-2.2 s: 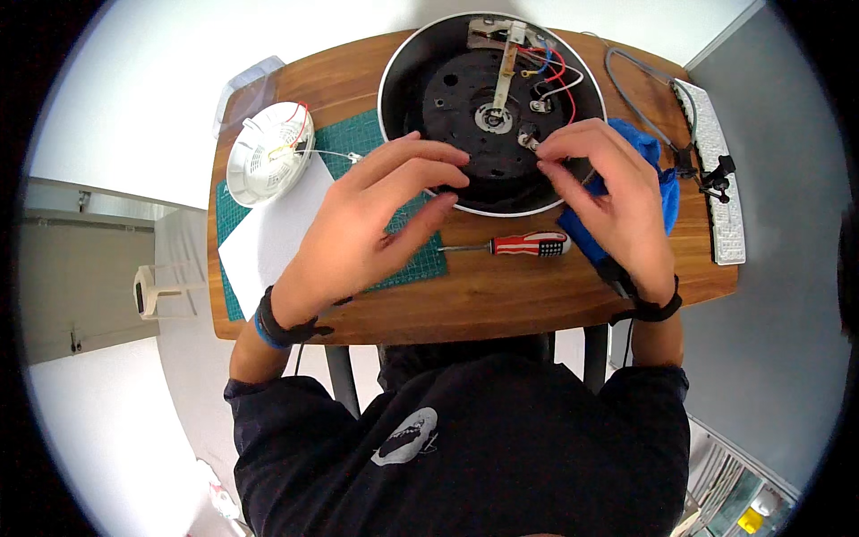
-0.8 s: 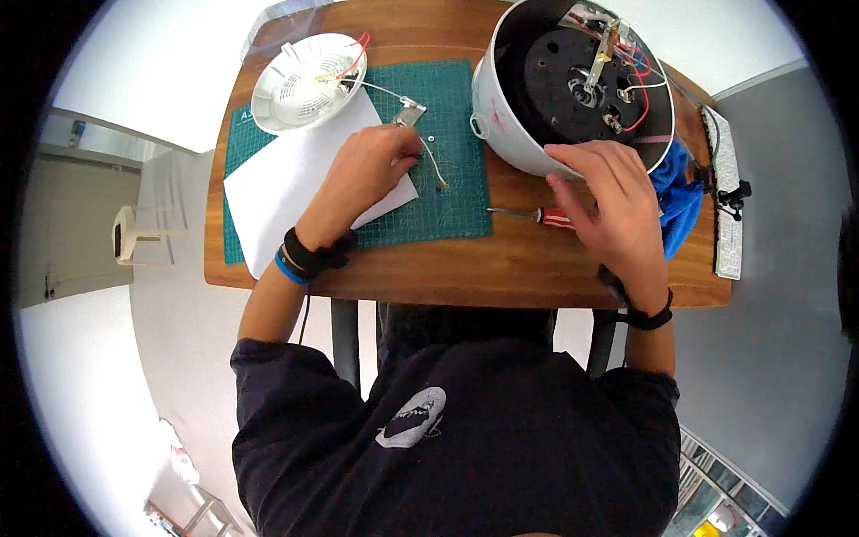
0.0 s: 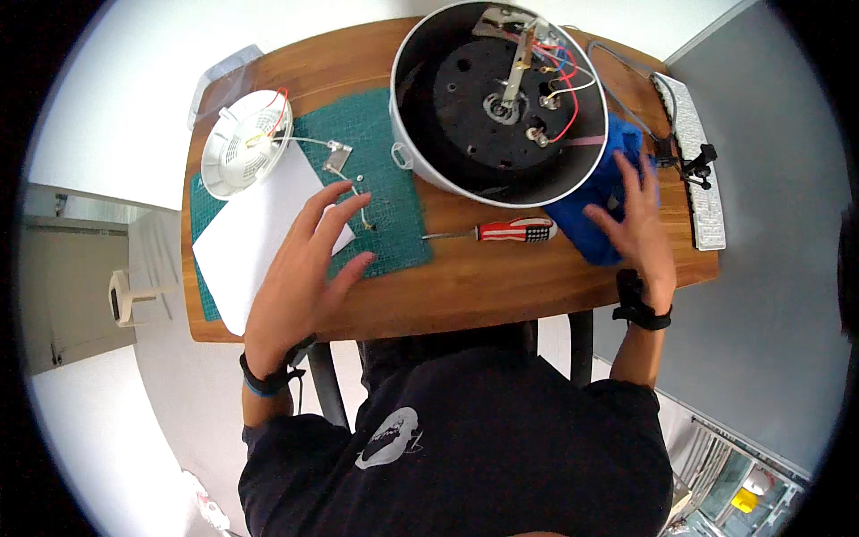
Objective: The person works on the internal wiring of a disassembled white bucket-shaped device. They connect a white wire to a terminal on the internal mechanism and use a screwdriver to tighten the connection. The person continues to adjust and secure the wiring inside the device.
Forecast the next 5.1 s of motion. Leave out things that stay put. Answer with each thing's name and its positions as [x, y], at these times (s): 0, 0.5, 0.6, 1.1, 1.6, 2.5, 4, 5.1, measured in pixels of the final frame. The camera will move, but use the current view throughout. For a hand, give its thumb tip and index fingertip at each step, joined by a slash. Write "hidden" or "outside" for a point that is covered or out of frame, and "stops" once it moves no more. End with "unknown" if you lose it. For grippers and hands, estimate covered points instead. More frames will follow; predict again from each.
white bucket-shaped cooker body: [497, 106] [498, 107] [500, 108] [474, 97] [495, 107] stops
blue cloth: [600, 195] [624, 188] [649, 171] [593, 140] [607, 177] stops
white wire with metal bracket: [337, 157] [337, 157] [337, 157] [337, 157] [337, 157] [337, 157] [323, 134] [282, 150]
left hand: [360, 259]/[364, 197] [451, 202]/[460, 152] [449, 208]/[459, 159] [431, 197]/[423, 173] [305, 152]/[289, 120] [245, 139]/[245, 127] [322, 141]/[328, 134] [236, 137]/[270, 130]
right hand: [594, 208]/[618, 153] [644, 206]/[653, 181] [666, 200]/[682, 165] [591, 152]/[591, 126] [561, 238]/[553, 197] [526, 242]/[514, 213] [528, 242]/[519, 213] [559, 266]/[540, 227]

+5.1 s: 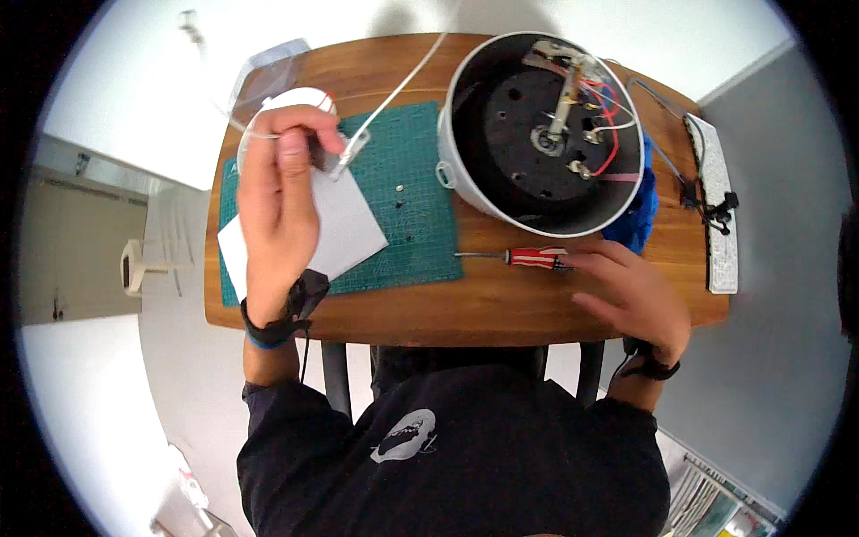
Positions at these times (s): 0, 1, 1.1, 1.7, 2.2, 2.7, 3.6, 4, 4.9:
white wire with metal bracket: [341, 153] [521, 105] [513, 93] [489, 70] [505, 112] [519, 129] [518, 130] [527, 152] [505, 161]
left hand: [292, 132]/[326, 130] [464, 66]/[476, 57] [464, 67]/[471, 44] [464, 67]/[453, 26] [487, 70]/[485, 59] [497, 131]/[498, 113] [487, 139]/[497, 110] [566, 125]/[570, 97] [570, 89]/[578, 80]
right hand: [580, 297]/[567, 257] [618, 120]/[609, 100] [603, 119]/[594, 97] [609, 125]/[595, 104] [624, 134]/[620, 117] [614, 158]/[618, 108] [607, 119]/[586, 83] [600, 102]/[591, 79] [611, 106]/[616, 92]

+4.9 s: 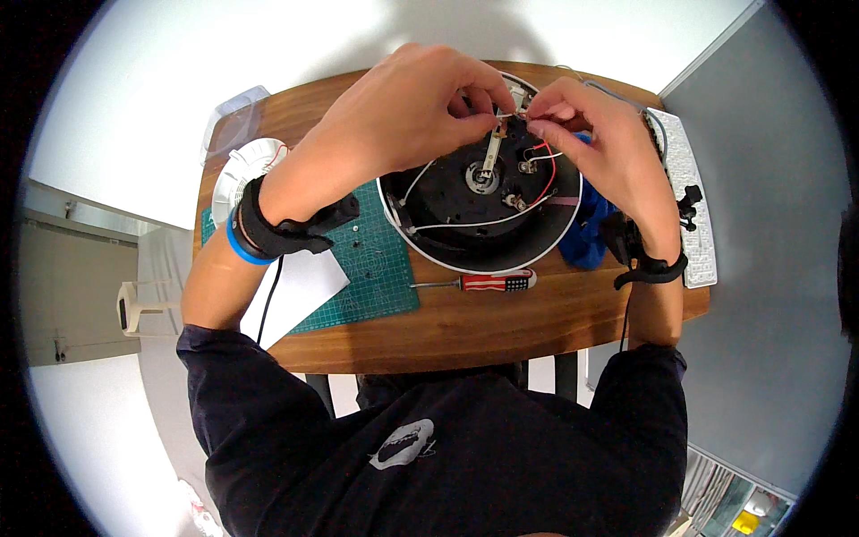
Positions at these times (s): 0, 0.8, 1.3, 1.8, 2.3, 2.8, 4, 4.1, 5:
white wire with metal bracket: [405, 216] [391, 198] [386, 194] [387, 193] [392, 194] [390, 191] [394, 184] [397, 182] [409, 181]
left hand: [488, 118]/[498, 106] [469, 108]/[494, 98] [468, 100]/[488, 89] [486, 103]/[485, 93] [500, 102]/[491, 100] [501, 101]/[493, 96] [514, 95]/[505, 88] stops
right hand: [535, 126]/[539, 111] [524, 121]/[526, 102] [518, 114]/[516, 94] [517, 115]/[518, 100] [519, 113]/[521, 98] [525, 114]/[527, 100] [529, 110]/[530, 91] [536, 106]/[537, 86] [398, 296]/[377, 277]

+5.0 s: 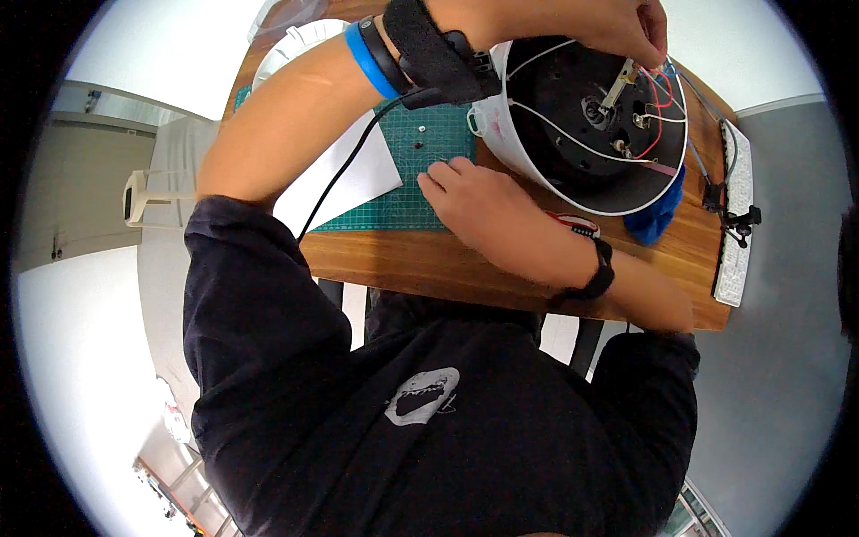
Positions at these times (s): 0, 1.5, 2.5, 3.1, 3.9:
small dark screw: hidden [666, 111] [656, 90] [667, 90] [650, 73]
left hand: [656, 56]/[647, 44] [652, 55]/[640, 46] [659, 55]/[644, 42] [655, 56]/[646, 48] [662, 67]/[658, 61]
right hand: [452, 212]/[433, 186] [677, 131]/[678, 109] [660, 102]/[671, 85] [669, 96]/[672, 80] [661, 81]/[664, 67]

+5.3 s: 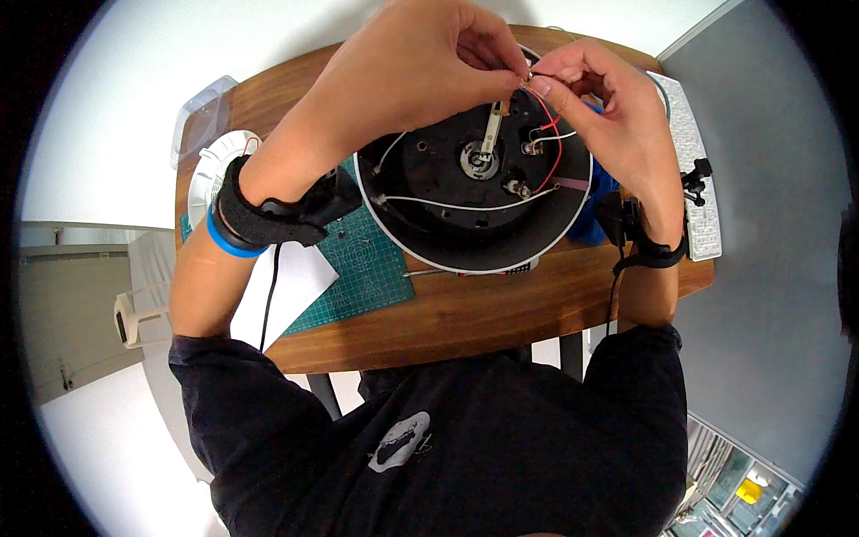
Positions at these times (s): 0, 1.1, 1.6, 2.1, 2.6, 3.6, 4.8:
left hand: [521, 80]/[517, 74] [523, 87]/[521, 81] [521, 89]/[515, 83] [511, 88]/[505, 81] [516, 90]/[513, 84] [519, 85]/[504, 75] [500, 105]/[510, 90]
right hand: [535, 85]/[536, 69] [539, 89]/[540, 74] [537, 90]/[536, 74] [539, 87]/[538, 70] [536, 91]/[533, 75] [537, 98]/[538, 79] [532, 113]/[532, 92]

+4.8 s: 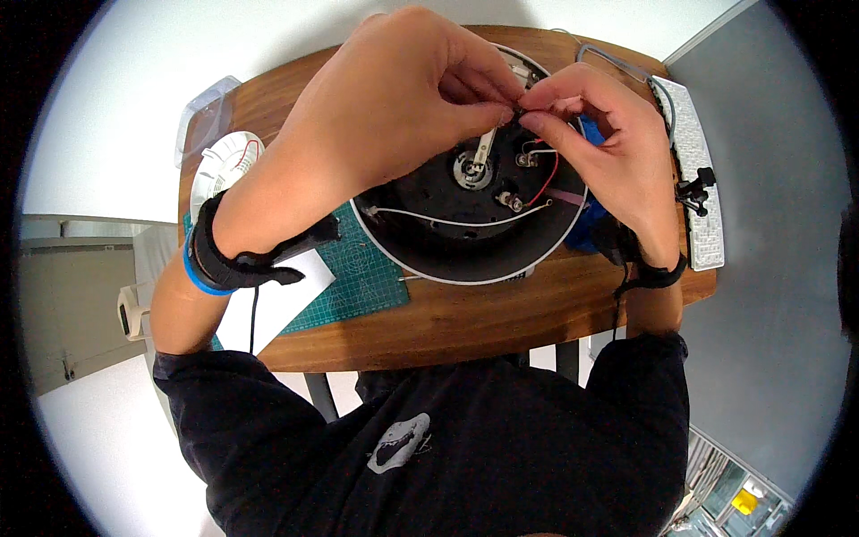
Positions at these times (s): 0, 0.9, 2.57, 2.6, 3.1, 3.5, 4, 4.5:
white wire with metal bracket: [372, 207] [382, 212] [369, 190] [371, 188] [385, 174] [382, 167] [390, 160] [363, 173]
left hand: [493, 112]/[504, 97] [504, 129]/[515, 102] [502, 82]/[504, 68] [507, 81]/[507, 67] [500, 80]/[494, 71] [494, 76]/[492, 70] [494, 72]/[494, 66] [446, 66]/[455, 62]
right hand: [527, 120]/[527, 99] [527, 134]/[529, 112] [451, 322]/[435, 314] [439, 335]/[422, 328] [388, 274]/[376, 270] [374, 238]/[353, 228] [363, 236]/[358, 235] [355, 251]/[344, 249]

